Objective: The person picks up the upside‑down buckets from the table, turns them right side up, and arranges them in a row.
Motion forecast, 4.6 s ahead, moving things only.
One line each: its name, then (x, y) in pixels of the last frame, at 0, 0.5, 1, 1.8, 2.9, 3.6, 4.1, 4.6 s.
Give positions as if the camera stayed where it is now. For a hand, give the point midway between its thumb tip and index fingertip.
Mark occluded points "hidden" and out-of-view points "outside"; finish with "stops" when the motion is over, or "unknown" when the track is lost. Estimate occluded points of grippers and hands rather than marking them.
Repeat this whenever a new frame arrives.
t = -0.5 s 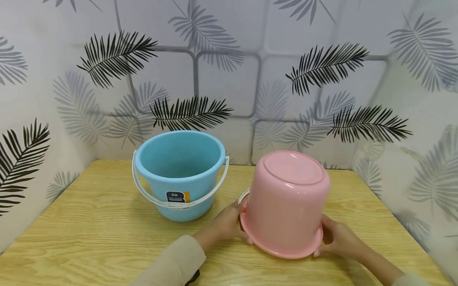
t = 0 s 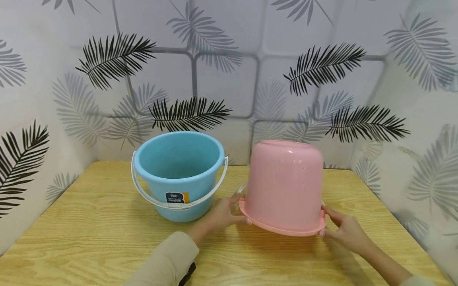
pink plastic bucket: (284, 189) (284, 170) (285, 170) (285, 179) (286, 184) (289, 186) (293, 181) (297, 180)
left hand: (247, 201) (249, 190) (247, 187) (247, 184) (247, 181) (248, 178) (251, 172) (255, 168)
right hand: (312, 212) (313, 199) (319, 194) (321, 193) (321, 190) (322, 188) (325, 184) (332, 181)

